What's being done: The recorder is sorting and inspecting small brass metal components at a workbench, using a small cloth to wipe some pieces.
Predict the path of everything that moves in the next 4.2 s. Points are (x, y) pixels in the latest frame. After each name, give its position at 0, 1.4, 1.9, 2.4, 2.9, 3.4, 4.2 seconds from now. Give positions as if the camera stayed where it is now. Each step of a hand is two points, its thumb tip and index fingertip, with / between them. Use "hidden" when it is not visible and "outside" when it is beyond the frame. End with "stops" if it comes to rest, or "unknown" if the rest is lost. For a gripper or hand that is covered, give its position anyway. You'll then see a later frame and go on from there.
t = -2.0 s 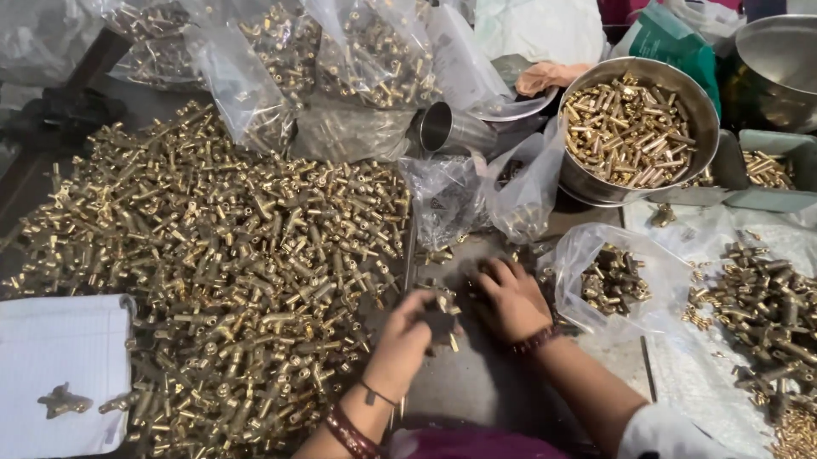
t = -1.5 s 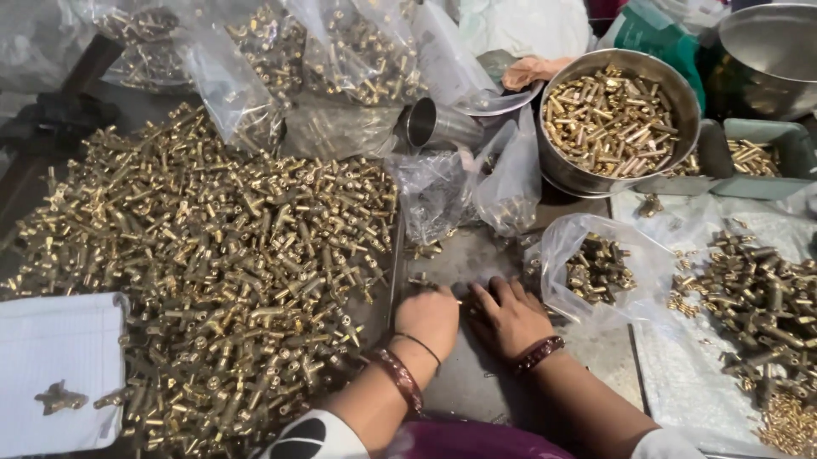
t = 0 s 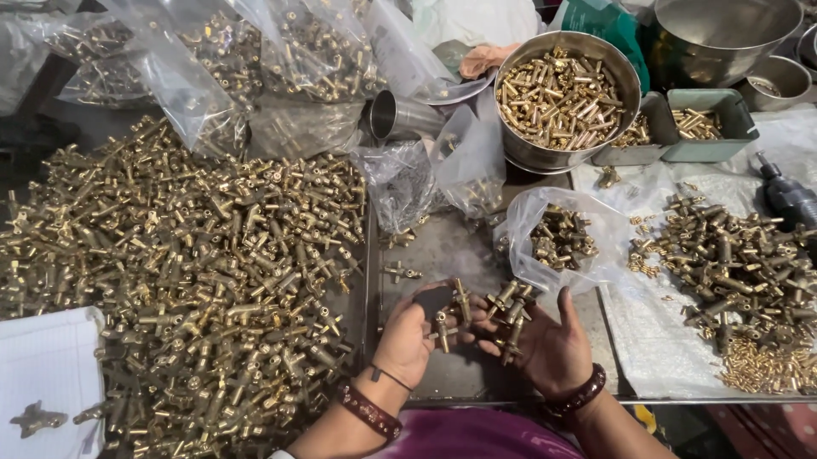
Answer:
handful of brass valve fittings: (508, 312) (566, 233) hidden hidden hidden hidden hidden
handful of brass valve fittings: (401, 237) (401, 237) (401, 237) (409, 232) (421, 262) (468, 302) (521, 330)
left hand: (435, 291)/(463, 287) (405, 327)/(404, 318) (424, 295)/(422, 277) (420, 293)/(419, 287) (468, 362)/(477, 350) (401, 305)/(425, 290) (473, 303)/(485, 284)
right hand: (569, 286)/(499, 288) (567, 231)/(567, 211) (448, 315)/(442, 272) (411, 262)/(401, 236) (426, 281)/(422, 254) (486, 287)/(474, 290) (566, 304)/(522, 306)

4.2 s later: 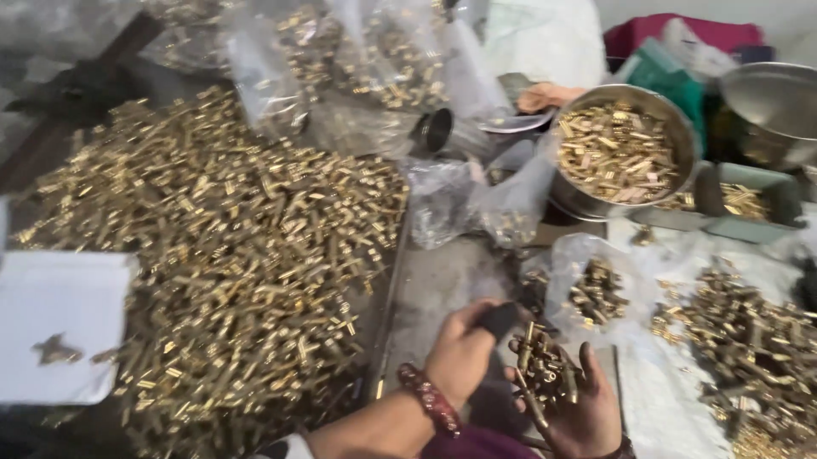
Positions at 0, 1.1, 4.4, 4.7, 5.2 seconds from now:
left hand: (498, 328)/(513, 312) (532, 240)/(539, 228) (322, 272)/(337, 242) (372, 278)/(378, 269) (421, 343)/(427, 332)
right hand: (588, 349)/(542, 341) (664, 274)/(663, 270) unknown

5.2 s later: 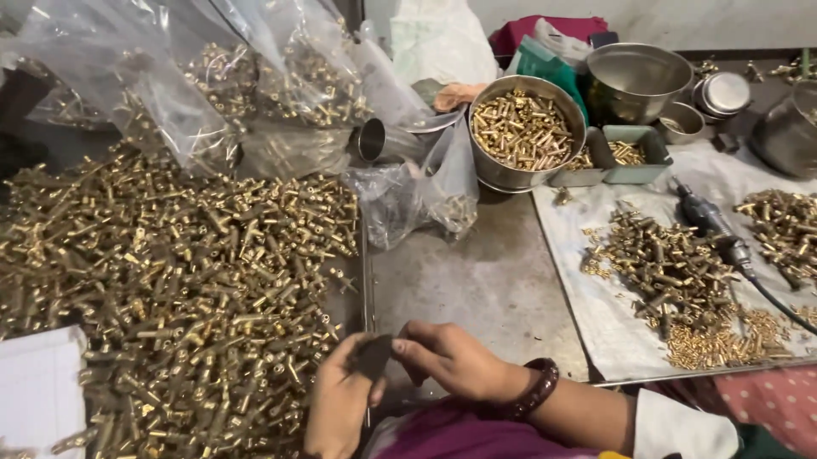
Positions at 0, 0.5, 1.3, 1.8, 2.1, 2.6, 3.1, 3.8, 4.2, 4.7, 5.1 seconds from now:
handful of brass valve fittings: (378, 370) (365, 367) (370, 367) (318, 414) (333, 427) (351, 377) (383, 389) (333, 415) (291, 443) (353, 407) (384, 393)
left hand: (381, 354)/(384, 342) (379, 386)/(371, 339) (364, 390)/(365, 353) (301, 395)/(318, 375) (314, 387)/(335, 378) (352, 385)/(355, 366) (369, 393)/(383, 392) (321, 395)/(327, 366) (262, 394)/(291, 390) (340, 385)/(352, 366) (384, 386)/(383, 352)
right hand: (402, 344)/(402, 353) (388, 351)/(387, 363) (382, 356)/(396, 363) (356, 323)/(366, 330) (342, 316)/(334, 297) (357, 362)/(356, 356) (387, 361)/(399, 369) (375, 343)/(377, 368) (315, 339)/(319, 319) (368, 365)/(364, 350) (408, 354)/(411, 379)

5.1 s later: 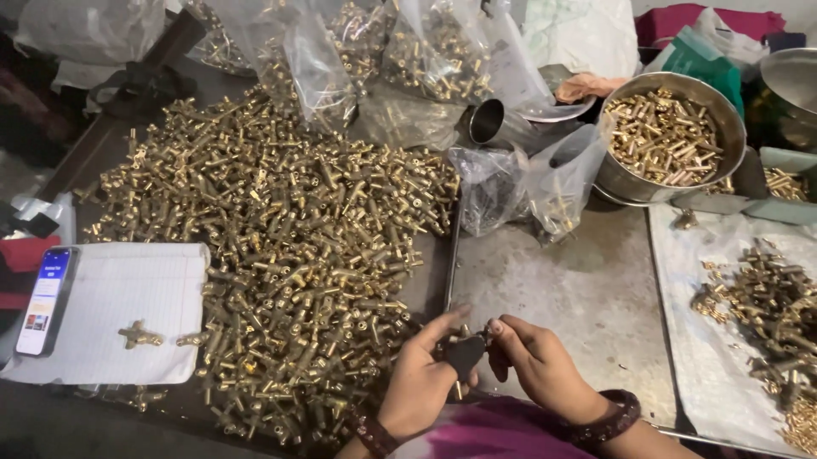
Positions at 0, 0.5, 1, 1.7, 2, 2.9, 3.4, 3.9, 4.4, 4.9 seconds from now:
handful of brass valve fittings: (462, 357) (477, 375) (438, 345) (408, 369) (438, 340) (457, 359) (472, 337) (512, 295) stops
handful of brass valve fittings: hidden hidden hidden hidden hidden hidden hidden hidden (425, 239) (493, 361)
left hand: (469, 349)/(472, 319) (467, 344)/(486, 346) (436, 340)/(444, 312) (411, 325)/(410, 298) (444, 342)/(447, 321) (448, 328)/(465, 336) (466, 325)/(472, 305) (420, 261)/(429, 245) (427, 255)/(430, 240) (475, 369)/(497, 359)
right hand: (496, 328)/(492, 353) (502, 342)/(508, 349) (474, 304)/(475, 334) (443, 265)/(442, 260) (472, 325)/(464, 327) (488, 334)/(498, 327) (532, 287)/(516, 301) (560, 283)/(539, 297) (588, 292)/(568, 299) (513, 353)/(513, 374)

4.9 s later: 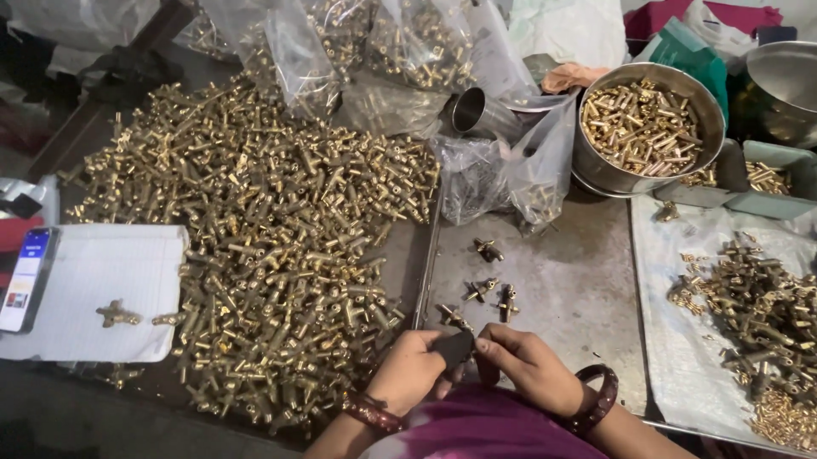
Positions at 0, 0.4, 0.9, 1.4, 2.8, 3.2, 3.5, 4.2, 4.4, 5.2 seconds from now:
handful of brass valve fittings: (465, 349) (465, 335) (467, 332) (462, 319) (433, 310) (451, 322) (449, 319) (345, 314) (363, 327) (448, 318)
left hand: (448, 357)/(470, 348) (446, 359)/(464, 318) (456, 324)/(467, 338) (451, 339)/(466, 302) (419, 329)/(428, 289) (434, 321)/(445, 323) (427, 316)/(444, 307) (315, 281)/(342, 270) (341, 293)/(362, 282) (442, 332)/(446, 298)
right hand: (484, 342)/(484, 362) (492, 321)/(486, 349) (490, 325)/(493, 333) (500, 308)/(492, 340) (461, 295)/(457, 323) (464, 314)/(467, 321) (463, 315)/(467, 318) (391, 259)/(382, 236) (390, 249)/(385, 233) (476, 299)/(467, 324)

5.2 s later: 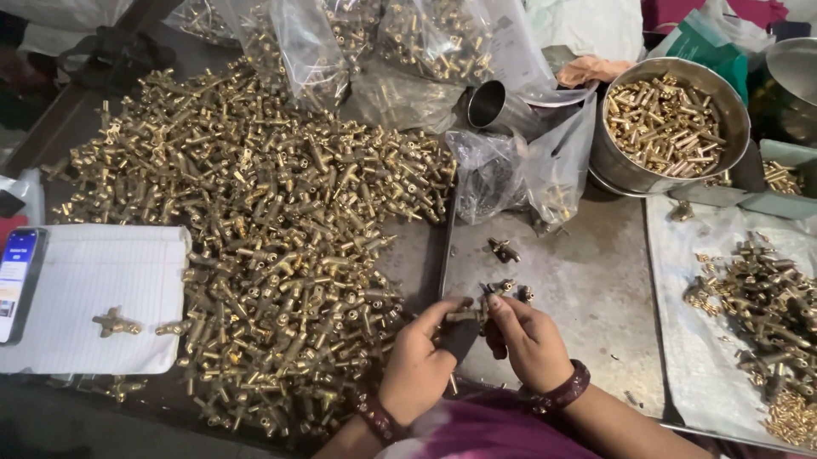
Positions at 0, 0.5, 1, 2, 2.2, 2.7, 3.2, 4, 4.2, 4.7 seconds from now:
handful of brass valve fittings: (467, 321) (472, 347) (461, 335) (419, 346) (421, 348) (455, 328) (473, 332) (481, 342) (480, 331) (477, 357)
left hand: (463, 337)/(466, 301) (469, 313)/(484, 335) (454, 341)/(468, 309) (412, 314)/(420, 295) (414, 302)/(432, 293) (470, 332)/(470, 306) (477, 347)/(471, 301) (484, 345)/(495, 337) (484, 344)/(485, 315) (472, 322)/(492, 344)
right hand: (495, 302)/(485, 327) (504, 324)/(512, 324) (502, 300)/(493, 325) (442, 235)/(439, 220) (455, 281)/(449, 255) (492, 319)/(486, 299) (512, 310)/(505, 315) (514, 309)/(516, 329) (512, 306)/(510, 335) (508, 324)/(523, 328)

